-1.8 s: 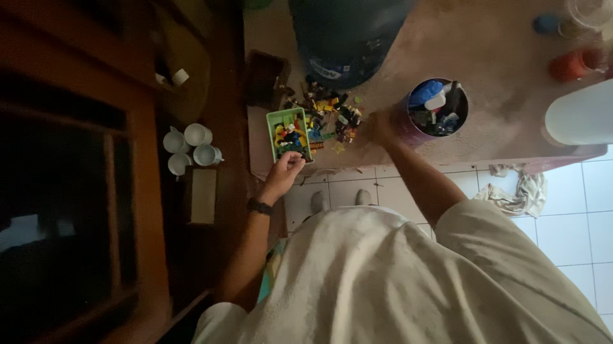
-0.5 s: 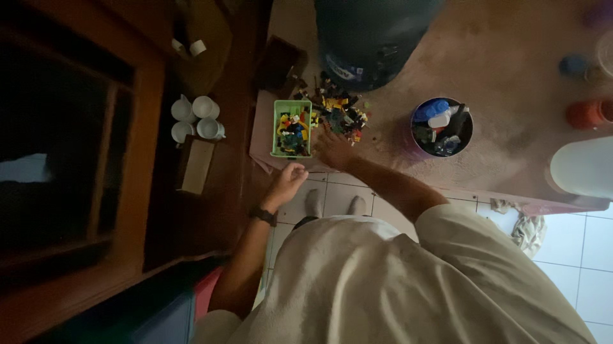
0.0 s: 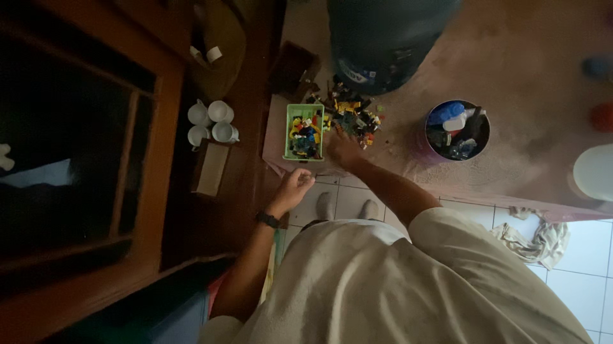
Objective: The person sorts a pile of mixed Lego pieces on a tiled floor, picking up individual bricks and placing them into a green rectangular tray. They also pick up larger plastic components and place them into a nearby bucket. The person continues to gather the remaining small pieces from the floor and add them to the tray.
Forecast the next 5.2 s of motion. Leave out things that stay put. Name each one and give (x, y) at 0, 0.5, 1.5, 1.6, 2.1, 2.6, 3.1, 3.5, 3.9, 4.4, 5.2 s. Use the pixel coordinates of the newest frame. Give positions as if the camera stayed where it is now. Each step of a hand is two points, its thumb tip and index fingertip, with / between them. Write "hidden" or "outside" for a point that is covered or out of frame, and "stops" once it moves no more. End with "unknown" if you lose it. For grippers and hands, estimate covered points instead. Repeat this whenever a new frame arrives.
bunch of mixed Lego pieces: (351, 115) (341, 115) (333, 116) (332, 117) (341, 112) (356, 119) (356, 119) (358, 114) (359, 112) (353, 110) (351, 113)
left hand: (313, 180)/(309, 174) (317, 183)/(314, 179) (320, 178)/(315, 170) (320, 174)/(314, 166) (311, 166)/(305, 157) (308, 169)/(304, 160) (343, 172)/(339, 161) (369, 172)/(358, 147) (378, 151)/(372, 129) (371, 130)/(361, 113) (342, 111)/(337, 107)
right hand: (329, 152)/(326, 143) (342, 142)/(346, 115) (344, 139)/(340, 121) (340, 131)/(340, 116) (320, 116)/(322, 107) (306, 134)/(310, 121) (378, 142)/(387, 130) (371, 134)/(377, 120) (373, 135)/(375, 118) (381, 155)/(375, 141) (377, 151)/(373, 142)

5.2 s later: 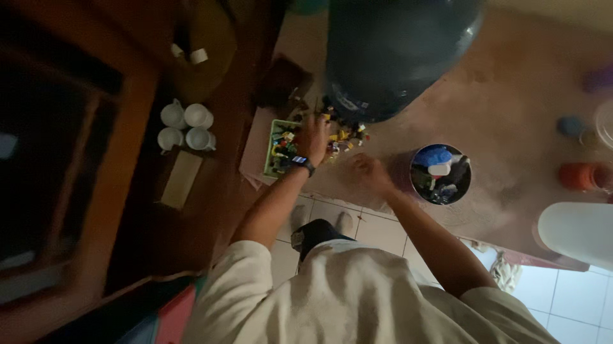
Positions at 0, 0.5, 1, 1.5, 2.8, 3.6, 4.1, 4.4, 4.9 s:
bunch of mixed Lego pieces: (333, 132) (323, 134) (322, 135) (326, 134) (334, 142) (333, 133) (358, 136) (358, 136) (344, 132)
left hand: (326, 125)/(321, 120) (304, 141)/(299, 134) (292, 157)/(288, 143) (284, 156)/(284, 152) (309, 167)/(306, 158) (284, 161)/(283, 151) (286, 164)/(283, 154) (286, 166)/(282, 156) (295, 166)/(292, 156)
right hand: (356, 170)/(354, 160) (337, 140)/(339, 126) (318, 121)/(317, 107) (323, 134)/(316, 122) (328, 149)/(327, 133) (328, 129)/(325, 118) (303, 138)/(300, 123) (299, 144)/(298, 128) (335, 135)/(344, 119)

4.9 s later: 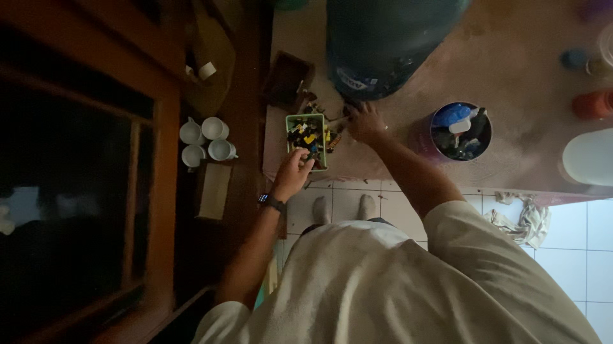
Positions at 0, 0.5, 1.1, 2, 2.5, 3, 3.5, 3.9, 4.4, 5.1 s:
bunch of mixed Lego pieces: (352, 118) (347, 121) (348, 123) (334, 122) (333, 123) (332, 125) (355, 121) (355, 121) (355, 121) (343, 123)
left hand: (312, 162)/(308, 152) (316, 161)/(310, 153) (325, 161)/(320, 155) (328, 169)/(322, 165) (325, 169)/(319, 164) (310, 158)/(307, 154) (302, 158)/(298, 152) (298, 159)/(296, 154) (300, 159)/(296, 155) (281, 160)/(279, 163)
right hand: (344, 124)/(349, 107) (348, 130)/(352, 107) (357, 134)/(370, 108) (332, 131)/(333, 118) (333, 123)/(334, 111) (323, 116)/(328, 104) (302, 131)/(307, 125) (306, 131)/(311, 125) (321, 129)/(324, 123) (336, 129)/(328, 108)

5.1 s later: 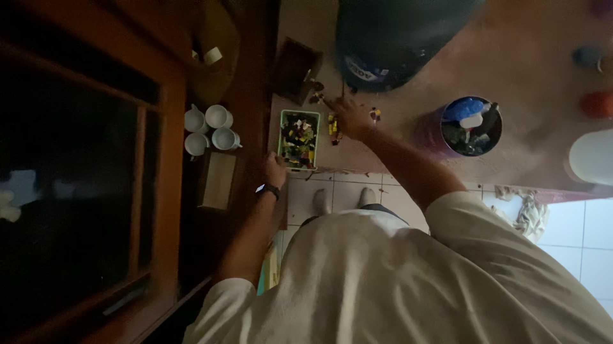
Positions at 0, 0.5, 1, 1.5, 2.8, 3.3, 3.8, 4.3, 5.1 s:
bunch of mixed Lego pieces: (346, 118) (345, 119) (339, 120) (336, 117) (339, 118) (336, 117) (337, 118) (336, 117) (334, 128)
left hand: (281, 154)/(279, 157) (282, 153)/(277, 153) (299, 141)/(293, 138) (296, 137)/(291, 134) (311, 147)/(307, 145) (313, 147)/(307, 144) (315, 147)/(310, 144) (316, 149)/(310, 146) (315, 163)/(310, 164)
right hand: (338, 124)/(330, 102) (322, 116)/(312, 105) (334, 113)/(333, 104) (327, 115)/(326, 104) (337, 113)/(343, 92) (341, 114)/(352, 94) (347, 118)/(354, 98) (350, 118)/(359, 100) (358, 112)/(368, 110)

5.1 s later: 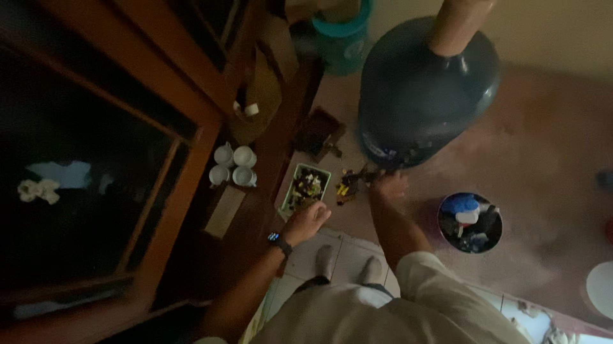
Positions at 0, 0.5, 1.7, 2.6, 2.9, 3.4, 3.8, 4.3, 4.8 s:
bunch of mixed Lego pieces: (354, 183) (354, 183) (351, 185) (357, 172) (345, 167) (367, 177) (367, 177) (367, 177) (362, 180)
left hand: (328, 213)/(324, 212) (330, 216)/(324, 214) (333, 220)/(329, 221) (328, 212)/(326, 210) (321, 206)/(320, 204) (312, 199)/(312, 200) (316, 201)/(314, 201) (315, 205)/(310, 195) (360, 218)/(341, 193)
right hand: (381, 172)/(391, 172) (380, 167)/(391, 170) (344, 192)/(350, 178) (366, 174)/(358, 158) (341, 173)/(343, 167) (320, 186)/(321, 178) (319, 184)/(320, 176) (373, 203)/(379, 190) (381, 192)/(392, 175)

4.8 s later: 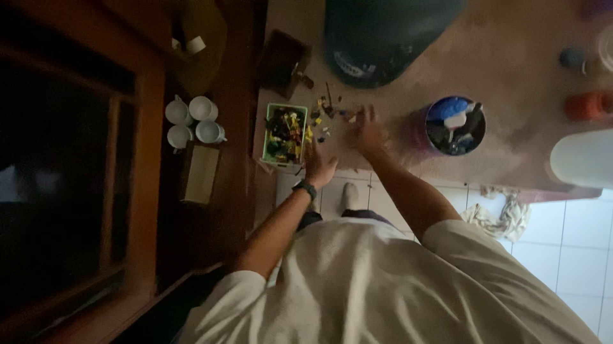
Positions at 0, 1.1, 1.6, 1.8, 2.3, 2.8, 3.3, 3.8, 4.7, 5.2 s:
bunch of mixed Lego pieces: (332, 117) (325, 108) (320, 114) (323, 113) (321, 107) (324, 96) (325, 91) (338, 109) (338, 109) (330, 113)
left hand: (336, 158)/(312, 137) (328, 135)/(318, 122) (321, 142)/(310, 130) (321, 142)/(311, 130) (313, 142)/(303, 129) (300, 141)/(292, 128) (267, 139)/(265, 129) (262, 140)/(258, 133) (269, 145)/(265, 135) (281, 134)/(272, 120)
right hand: (353, 127)/(361, 107) (317, 113)/(316, 87) (316, 136)/(312, 112) (319, 128)/(315, 110) (312, 130)/(310, 119) (313, 107)/(311, 99) (321, 105)/(314, 90) (276, 141)/(277, 134) (286, 151)/(286, 142) (322, 123)/(332, 93)

